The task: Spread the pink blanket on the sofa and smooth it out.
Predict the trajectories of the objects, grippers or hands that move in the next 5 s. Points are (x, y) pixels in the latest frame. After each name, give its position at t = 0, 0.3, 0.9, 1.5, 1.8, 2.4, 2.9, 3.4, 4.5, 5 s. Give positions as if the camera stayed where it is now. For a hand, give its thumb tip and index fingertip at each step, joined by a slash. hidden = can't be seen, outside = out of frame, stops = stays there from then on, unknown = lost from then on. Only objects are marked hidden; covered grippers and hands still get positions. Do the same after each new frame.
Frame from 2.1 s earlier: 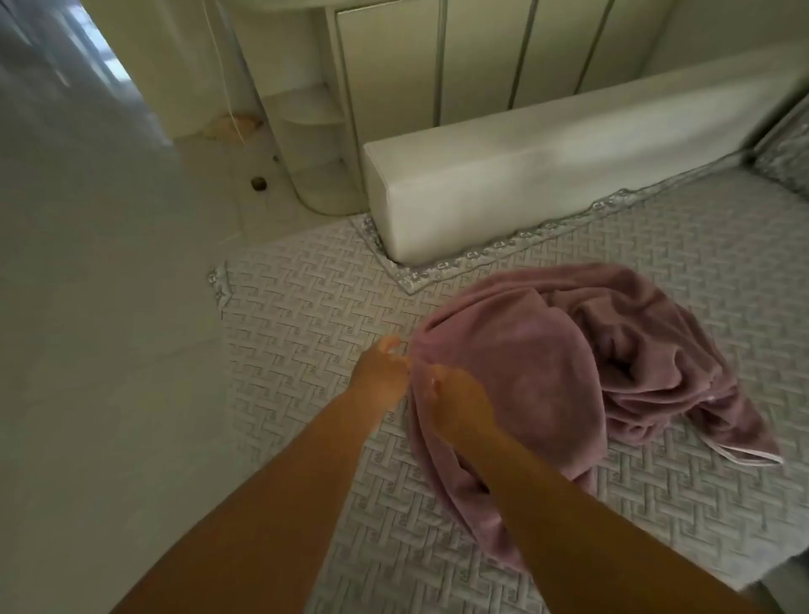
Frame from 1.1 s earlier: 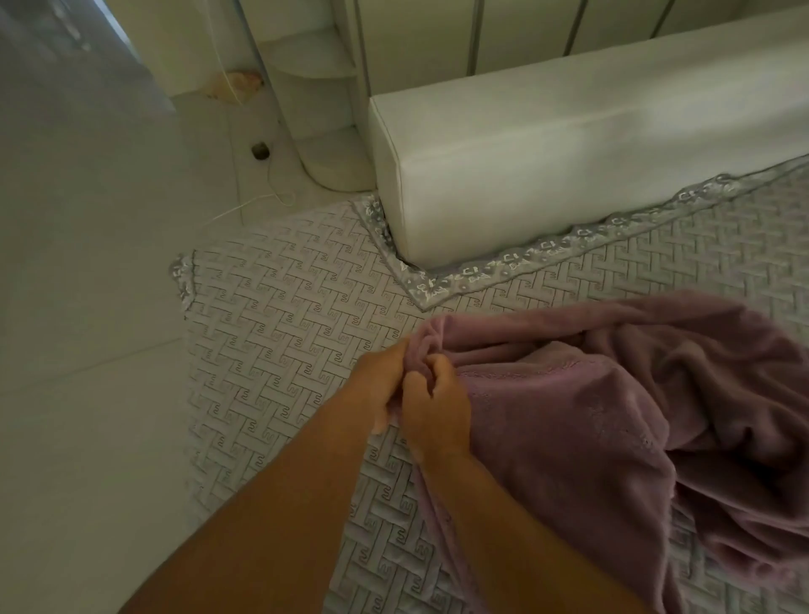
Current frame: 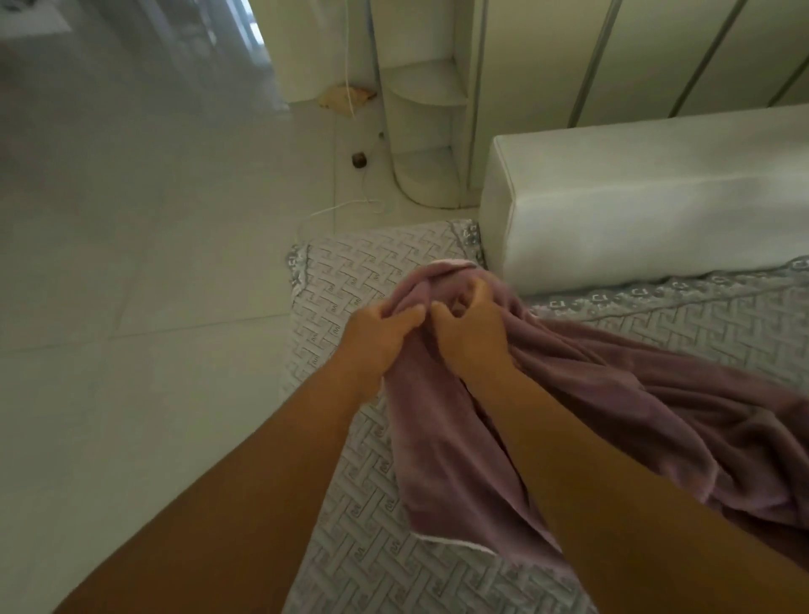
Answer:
pink blanket: (619, 411) (588, 394) (576, 497) (578, 434) (442, 380) (488, 397) (489, 395) (529, 404) (576, 421) (537, 434)
left hand: (424, 310)/(426, 311) (370, 261)/(372, 224) (379, 409)/(379, 388) (339, 324)/(386, 341) (361, 392)/(361, 393) (276, 300)/(280, 284) (284, 289)/(268, 251) (364, 426)/(363, 433) (417, 575)/(407, 573) outside
right hand: (435, 296)/(451, 279) (381, 310)/(394, 280) (297, 539)/(259, 552) (368, 306)/(350, 292) (415, 227)/(406, 217) (294, 410)/(317, 375) (273, 365)/(280, 355) (371, 412)/(369, 412) outside outside

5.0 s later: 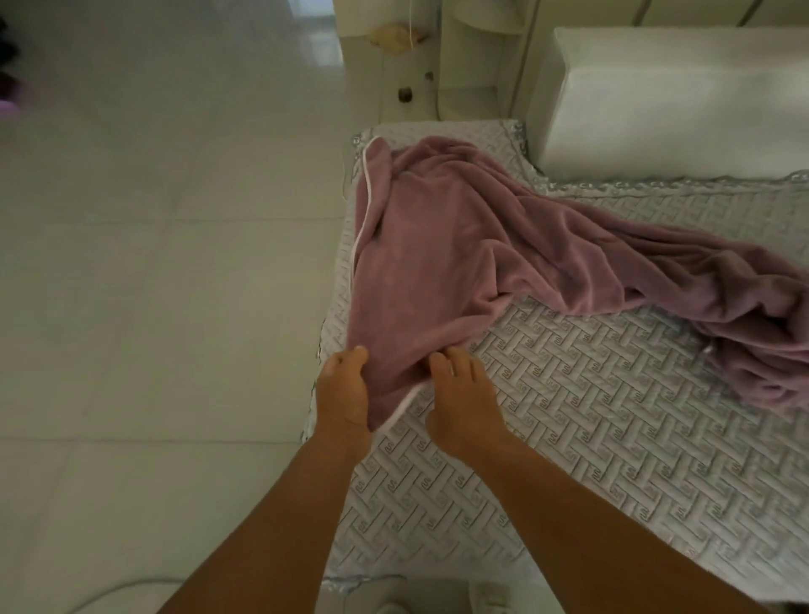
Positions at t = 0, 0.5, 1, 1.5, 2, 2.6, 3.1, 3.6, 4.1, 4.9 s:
pink blanket: (562, 253) (526, 263) (526, 295) (518, 316) (544, 289) (544, 289) (544, 289) (553, 306) (568, 326) (561, 295)
left hand: (363, 346)/(371, 348) (330, 379)/(332, 360) (305, 449)/(305, 449) (286, 510)/(281, 472) (366, 431)/(354, 377) (618, 293)/(589, 248) (749, 232)/(724, 211) (787, 254)/(786, 264) (744, 232)/(770, 237) outside
right hand: (431, 406)/(426, 357) (420, 392)/(426, 399) (412, 521)/(433, 532) (387, 573)/(399, 584) (389, 430)/(387, 390) (638, 304)/(631, 274) (778, 261)/(766, 254) outside outside/(797, 254) outside

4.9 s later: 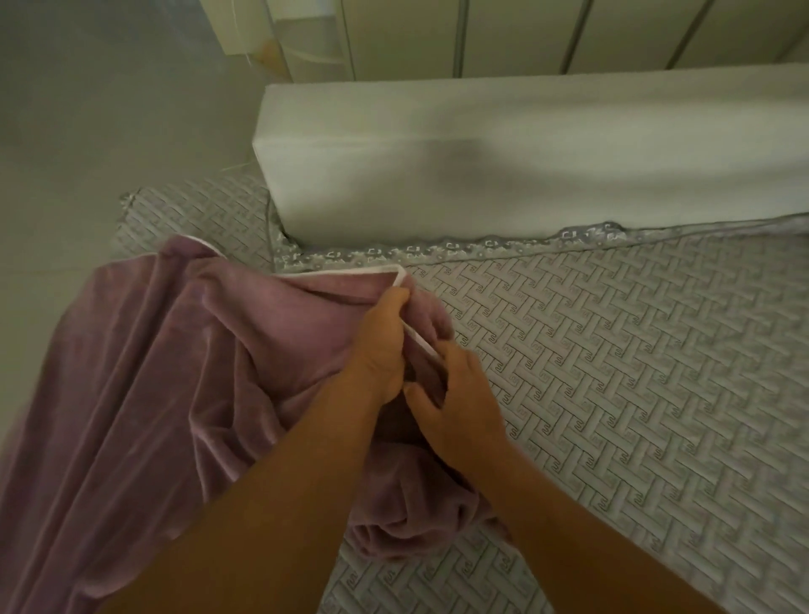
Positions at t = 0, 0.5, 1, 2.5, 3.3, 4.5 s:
pink blanket: (253, 399) (290, 372) (289, 382) (259, 359) (478, 265) (739, 318)
left hand: (420, 279)/(445, 322) (491, 231)/(503, 231) (508, 320)/(479, 341) (516, 213)/(523, 215) (727, 197)/(734, 205) outside
right hand: (406, 381)/(426, 345) (482, 370)/(502, 379) (463, 356)/(471, 351) (491, 349)/(488, 361) (739, 290)/(720, 319) outside

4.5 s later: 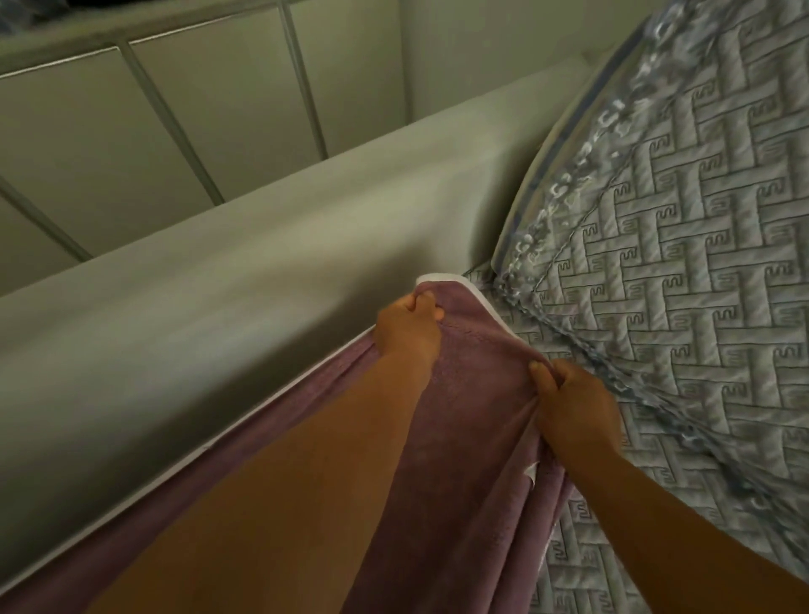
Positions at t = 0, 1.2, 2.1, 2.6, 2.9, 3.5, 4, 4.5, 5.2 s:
pink blanket: (442, 481) (468, 479) outside outside outside outside outside outside outside
left hand: (424, 290)/(443, 304) (492, 325)/(466, 291) (364, 571)/(382, 546) outside outside outside outside outside outside
right hand: (539, 359)/(541, 389) (537, 356)/(533, 344) (373, 552)/(377, 487) outside outside outside outside outside outside

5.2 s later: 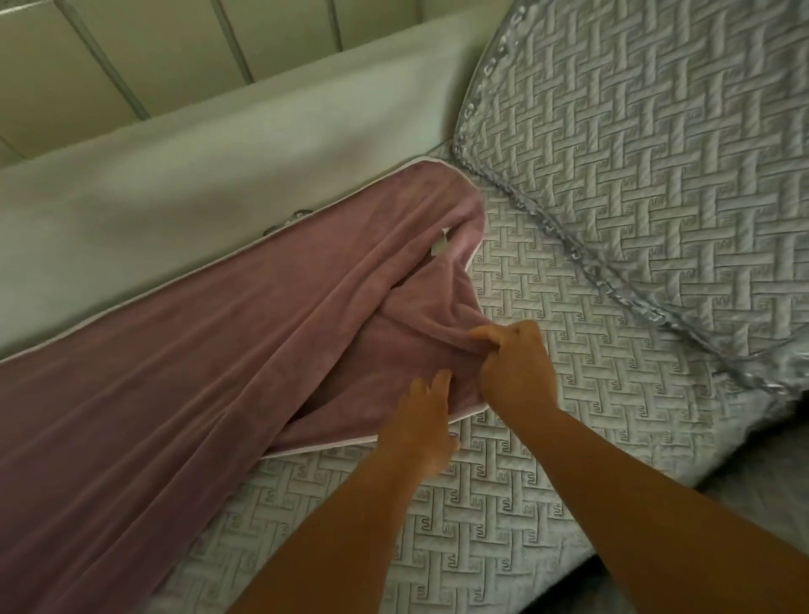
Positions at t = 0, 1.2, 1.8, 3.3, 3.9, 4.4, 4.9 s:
pink blanket: (209, 380) (433, 354) (436, 348) (400, 261) (362, 227) (362, 227) (370, 206)
left hand: (457, 432)/(448, 365) (666, 441)/(654, 403) (643, 407)/(663, 405) (550, 258)/(551, 231) (487, 219)/(481, 195) (483, 191)/(472, 174) (473, 202)/(487, 184)
right hand: (494, 349)/(467, 332) (665, 403)/(658, 356) (629, 389)/(622, 348) (547, 283)/(555, 255) (497, 246)/(516, 222) (493, 258)/(510, 241) (492, 254)/(509, 234)

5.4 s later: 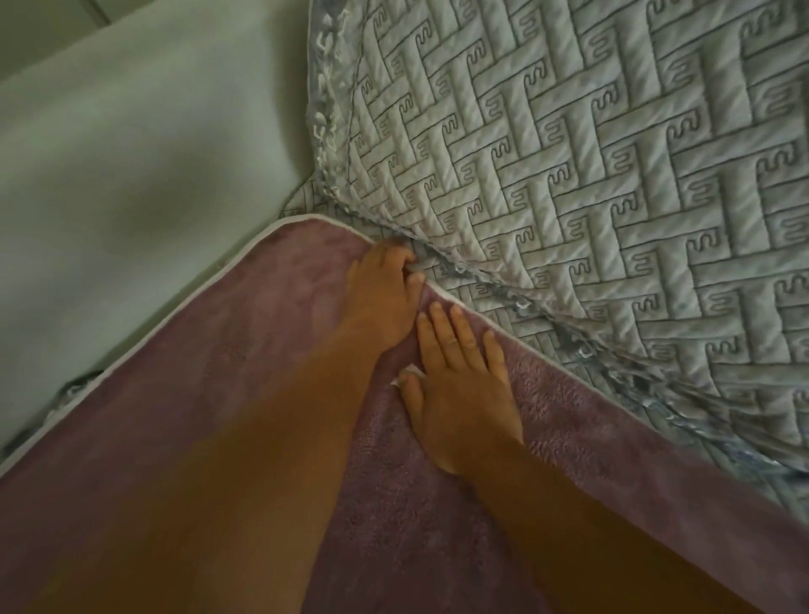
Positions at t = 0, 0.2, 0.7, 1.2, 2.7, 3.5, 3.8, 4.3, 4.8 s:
pink blanket: (209, 386) (201, 392) (201, 392) outside outside hidden hidden hidden hidden
left hand: (415, 267)/(409, 257) (421, 273)/(408, 245) (507, 458)/(505, 405) outside outside unknown
right hand: (408, 363)/(430, 306) (407, 361)/(430, 304) (490, 481)/(494, 391) outside outside unknown

